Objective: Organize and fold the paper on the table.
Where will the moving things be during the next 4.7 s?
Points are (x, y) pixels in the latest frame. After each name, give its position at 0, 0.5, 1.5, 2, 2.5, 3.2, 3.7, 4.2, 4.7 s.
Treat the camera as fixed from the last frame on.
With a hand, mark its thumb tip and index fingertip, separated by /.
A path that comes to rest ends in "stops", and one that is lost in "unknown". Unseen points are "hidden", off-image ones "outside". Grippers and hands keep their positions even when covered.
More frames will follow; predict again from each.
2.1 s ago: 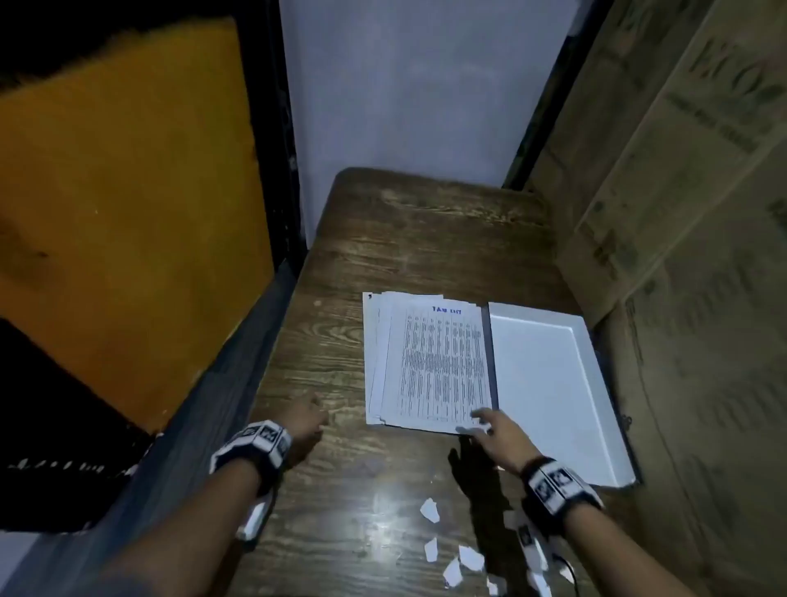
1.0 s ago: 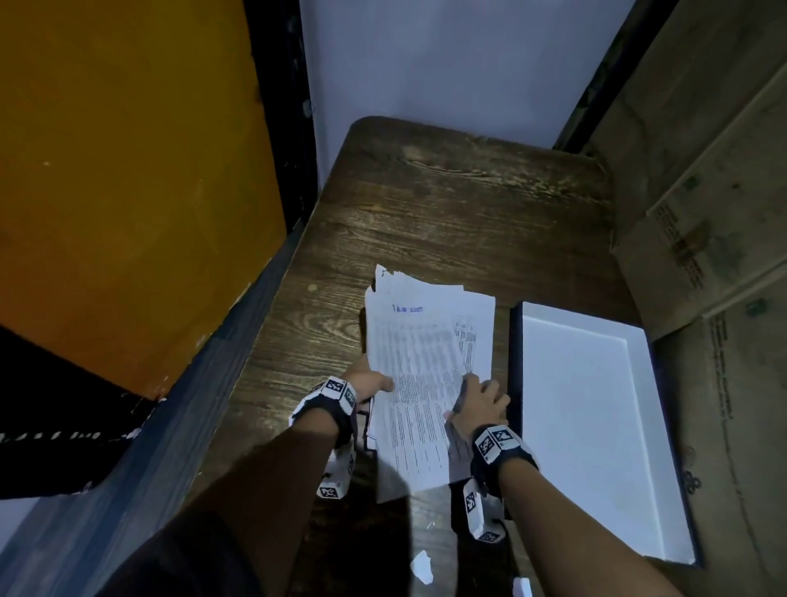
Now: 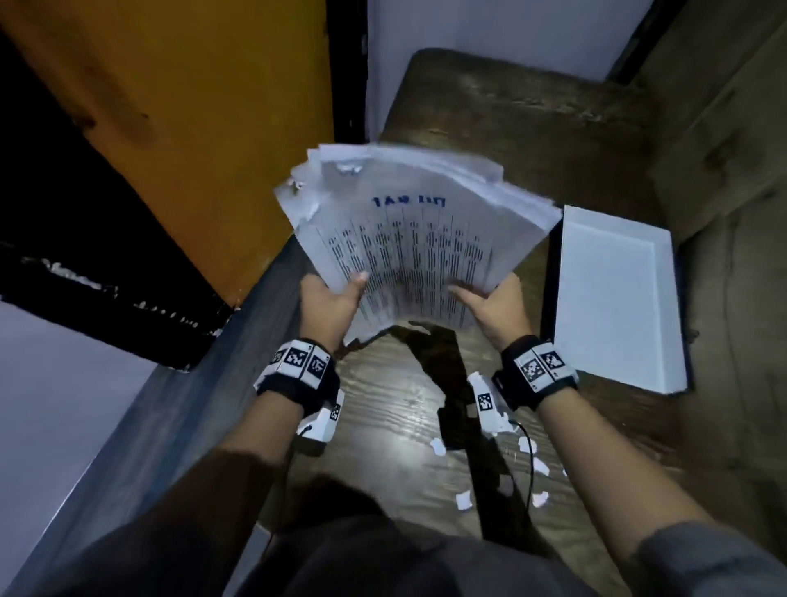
stack of printed paper sheets: (412, 244) (402, 308) (393, 321) (406, 303) (384, 310) (381, 272) (414, 294) (404, 313) (410, 322)
left hand: (366, 272)/(350, 263) (340, 296)/(332, 269) (334, 297)/(319, 211) (324, 294)/(317, 266) (316, 327)/(293, 309) (383, 218)/(384, 194) (329, 294)/(316, 226) (354, 296)/(339, 274) (353, 304)/(345, 269)
right hand: (452, 283)/(462, 258) (463, 303)/(461, 281) (442, 293)/(419, 279) (502, 327)/(517, 289) (453, 335)/(461, 320) (436, 298)/(467, 224) (457, 283)/(459, 271) (443, 317)/(445, 301) (464, 316)/(457, 295)

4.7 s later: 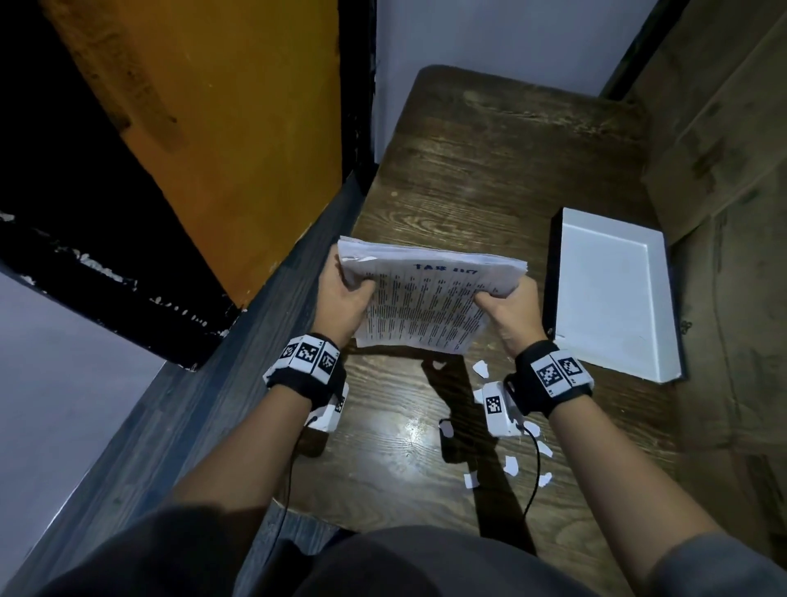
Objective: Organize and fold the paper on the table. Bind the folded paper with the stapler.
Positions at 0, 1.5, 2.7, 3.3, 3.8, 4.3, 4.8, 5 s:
stack of printed paper sheets: (425, 299) (386, 370) (405, 361) (400, 370) (400, 372) (409, 388) (399, 348) (407, 347)
black stapler: hidden hidden (571, 390) (507, 298) (504, 295) (502, 284) (554, 307) (608, 404)
left hand: (373, 283)/(366, 251) (367, 313)/(376, 297) (409, 308)/(412, 278) (409, 319)/(412, 276) (421, 317)/(428, 284) (433, 322)/(440, 306) (403, 295)/(403, 267) (409, 293)/(422, 257)
right hand: (473, 296)/(468, 276) (443, 349)/(438, 334) (548, 368)/(559, 361) (484, 259)/(492, 265) (474, 247)/(478, 263) (482, 249)/(482, 262) (531, 302)/(554, 285) (606, 409)/(617, 397)

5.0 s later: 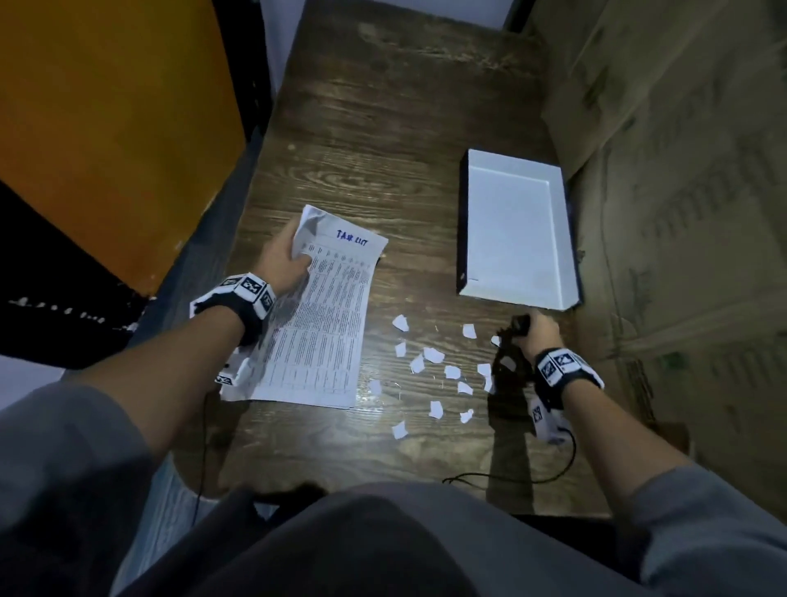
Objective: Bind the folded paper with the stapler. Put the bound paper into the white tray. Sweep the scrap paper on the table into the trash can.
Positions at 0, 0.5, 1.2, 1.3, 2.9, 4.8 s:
stack of printed paper sheets: (316, 313) (329, 307) (409, 165) (439, 159) (465, 233) (465, 233)
black stapler: (514, 337) (546, 372) (550, 378) stops
left hand: (307, 255)/(316, 214) (318, 251)/(325, 215) (366, 122)/(378, 65) (398, 103)/(393, 59) unknown
right hand: (516, 342)/(525, 329) (544, 377)/(557, 367) (406, 275)/(411, 254) (440, 257)/(447, 240) unknown

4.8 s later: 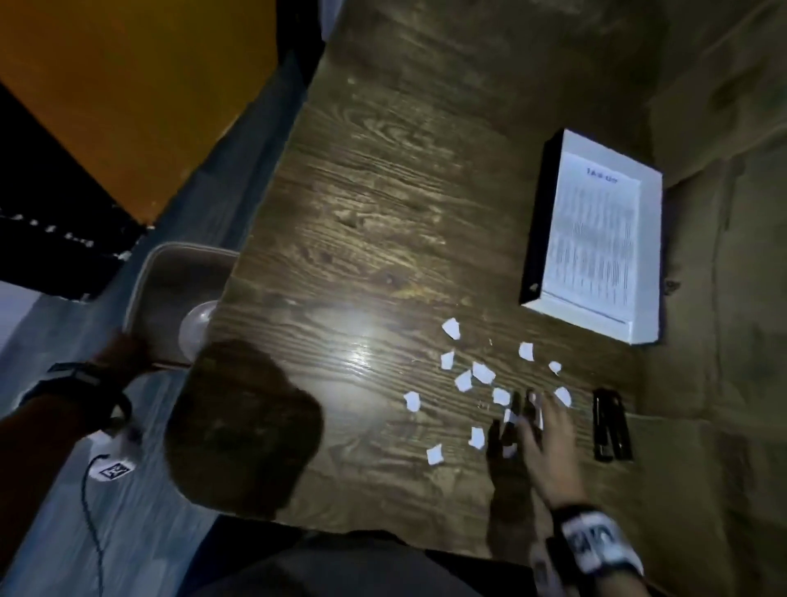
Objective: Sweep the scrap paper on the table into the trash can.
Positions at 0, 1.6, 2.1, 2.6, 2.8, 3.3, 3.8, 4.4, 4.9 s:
pile of white paper scraps: hidden (459, 388) (436, 386) (427, 367) (410, 375) (402, 381) (402, 381) (379, 353) (384, 346)

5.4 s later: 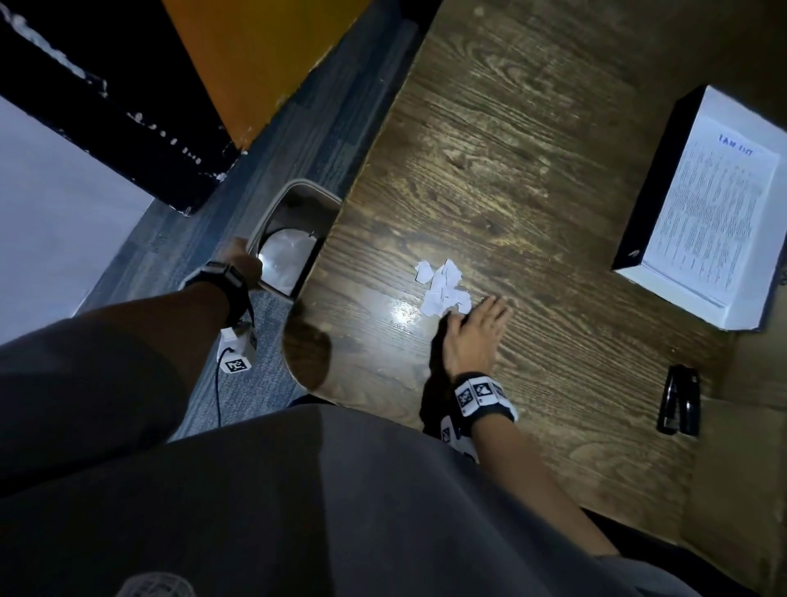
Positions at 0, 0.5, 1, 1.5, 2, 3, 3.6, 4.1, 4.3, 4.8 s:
pile of white paper scraps: (443, 288) (417, 283) (419, 281) (419, 282) (415, 283) (406, 257) (368, 246) (370, 250) (367, 243) (355, 243)
right hand: (458, 311)/(495, 299) (525, 313)/(561, 309) (449, 300)/(476, 276) (505, 259)/(541, 250) (459, 301)/(451, 285) (488, 248)/(480, 239) (368, 261)/(395, 236) (378, 280)/(417, 266) (354, 270)/(383, 246) (340, 251)/(368, 224)

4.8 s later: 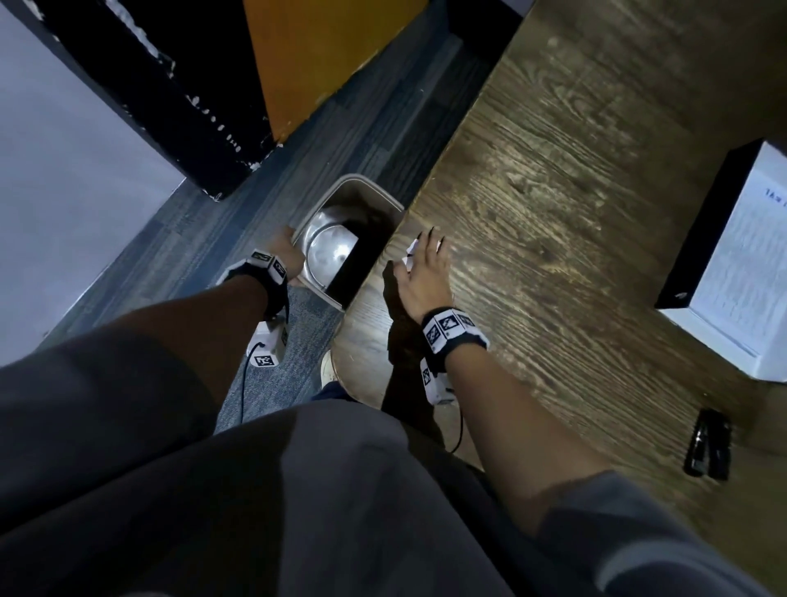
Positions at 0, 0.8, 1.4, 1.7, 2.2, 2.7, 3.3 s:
pile of white paper scraps: (412, 254) (368, 248) hidden hidden hidden hidden hidden
small trash can: (347, 240) (341, 246) (341, 248) (342, 247) (344, 243) (340, 250) (328, 257)
left hand: (296, 257)/(301, 243) (290, 270)/(298, 249) (287, 267)/(294, 247) (290, 262)/(291, 243) (293, 261)/(292, 239) (287, 264)/(285, 243) (276, 285)/(282, 277)
right hand: (399, 261)/(426, 236) (351, 268)/(388, 243) (371, 273)/(375, 255) (451, 266)/(492, 260) (341, 279)/(334, 267) (473, 323)/(493, 309) (305, 310)/(328, 278)

